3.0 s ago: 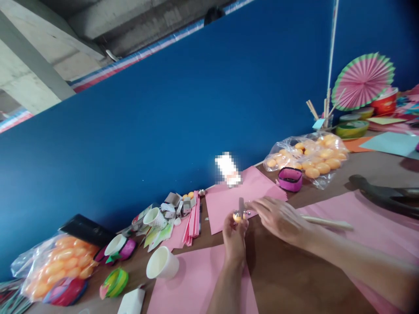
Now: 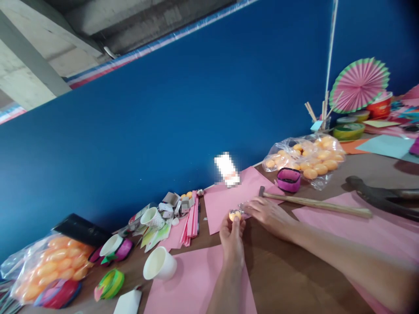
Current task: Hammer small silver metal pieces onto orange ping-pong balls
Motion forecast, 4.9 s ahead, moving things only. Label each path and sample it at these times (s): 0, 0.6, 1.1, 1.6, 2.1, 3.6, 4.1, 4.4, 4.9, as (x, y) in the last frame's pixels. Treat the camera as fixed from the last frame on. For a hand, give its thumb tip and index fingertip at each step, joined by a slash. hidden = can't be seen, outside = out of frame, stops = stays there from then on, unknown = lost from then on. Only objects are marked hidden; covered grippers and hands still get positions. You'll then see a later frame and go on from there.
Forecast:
orange ping-pong ball with silver studs: (235, 215) (237, 216) (239, 216) (239, 216) (240, 216) (244, 217) stops
left hand: (236, 216)/(234, 210) (238, 217)/(233, 210) (238, 217)/(233, 209) (239, 217)/(233, 209) (242, 217)/(237, 209) (248, 220)/(241, 208) stops
right hand: (253, 214)/(243, 210) (256, 213)/(257, 217) (262, 211)/(258, 215) (260, 214)/(259, 219) (253, 214)/(250, 215) (251, 218)/(252, 220) stops

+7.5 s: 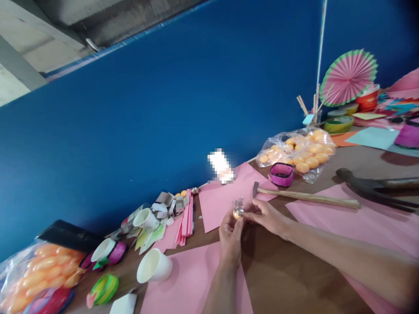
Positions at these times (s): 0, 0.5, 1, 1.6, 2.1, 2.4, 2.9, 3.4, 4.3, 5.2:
orange ping-pong ball with silver studs: (238, 214) (240, 216) (241, 218) (231, 218) (235, 217) (235, 217) stops
left hand: (242, 217)/(237, 203) (241, 215)/(240, 206) (236, 214)/(238, 209) (223, 213)/(231, 212) (230, 216)/(230, 205) (231, 215)/(230, 205) (236, 214)/(232, 203) (239, 216)/(234, 204) stops
right hand: (243, 215)/(244, 212) (245, 220)/(240, 210) (246, 219)/(243, 211) (252, 206)/(242, 204) (249, 204)/(250, 208) (250, 203)/(251, 207) (245, 212)/(246, 215) (244, 214)/(245, 217) stops

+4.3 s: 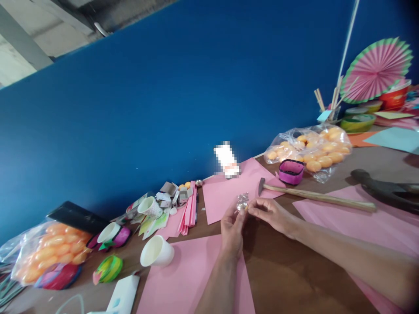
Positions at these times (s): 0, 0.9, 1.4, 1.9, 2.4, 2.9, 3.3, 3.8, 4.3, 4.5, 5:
orange ping-pong ball with silver studs: (242, 208) (242, 209) (242, 208) (243, 208) (244, 209) (244, 210) (244, 210) (241, 210) (233, 209) (235, 209) (241, 210)
left hand: (244, 211)/(239, 197) (245, 211)/(238, 197) (250, 213)/(239, 197) (247, 211)/(240, 197) (249, 212)/(243, 198) (249, 211)/(246, 200) (249, 211)/(246, 198) (237, 206)/(240, 201) (224, 205)/(234, 205) (227, 206)/(235, 204) (238, 209)/(240, 202)
right hand: (249, 209)/(250, 214) (250, 209)/(250, 214) (249, 210)/(251, 214) (249, 210)/(251, 214) (249, 209)/(253, 211) (249, 208)/(251, 210) (249, 210)/(251, 207) (254, 203)/(250, 200) (256, 202)/(251, 202) (256, 201)/(254, 203) (258, 203)/(257, 206)

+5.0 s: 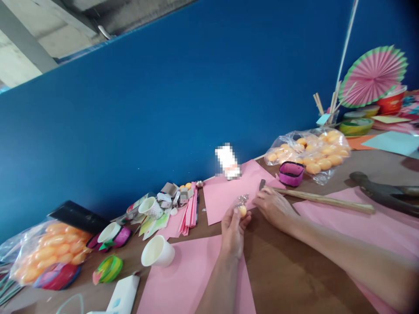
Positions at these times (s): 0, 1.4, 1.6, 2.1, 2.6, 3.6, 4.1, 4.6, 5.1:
left hand: (239, 209)/(241, 203) (245, 211)/(240, 199) (245, 211)/(240, 199) (245, 211)/(241, 199) (246, 211)/(242, 198) (248, 213)/(242, 199) (247, 211)/(243, 198) (245, 209)/(247, 200) (239, 208)/(250, 205)
right hand: (258, 204)/(258, 208) (251, 208)/(252, 212) (251, 209)/(252, 212) (251, 209)/(252, 213) (250, 209)/(253, 214) (250, 211)/(246, 203) (250, 208)/(246, 203) (250, 214)/(248, 205) (250, 218)/(244, 205)

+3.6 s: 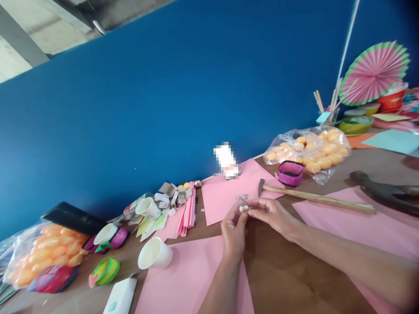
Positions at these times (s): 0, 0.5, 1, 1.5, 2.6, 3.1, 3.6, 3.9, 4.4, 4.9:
orange ping-pong ball with silver studs: (244, 209) (244, 209) (246, 212) (245, 215) (234, 217) (236, 213) (236, 216) (235, 215) (235, 213) (234, 207)
small hammer with light wooden handle: (313, 198) (313, 198) (313, 198) (313, 198) (313, 198) (313, 198) (313, 198) (313, 198) (312, 198) (304, 206)
left hand: (247, 213)/(241, 200) (246, 212)/(242, 199) (244, 210)/(246, 201) (237, 209)/(249, 206) (224, 209)/(237, 206) (231, 210)/(236, 204) (229, 210)/(239, 209) (228, 209)/(239, 209) (229, 210)/(233, 206) (228, 208)/(231, 201)
right hand: (249, 212)/(245, 204) (249, 209)/(245, 203) (249, 215)/(246, 205) (249, 219)/(243, 206) (256, 203)/(251, 196) (254, 205)/(244, 198) (245, 210)/(234, 204) (261, 213)/(249, 206) (309, 197)/(292, 191) (298, 204)/(284, 193)

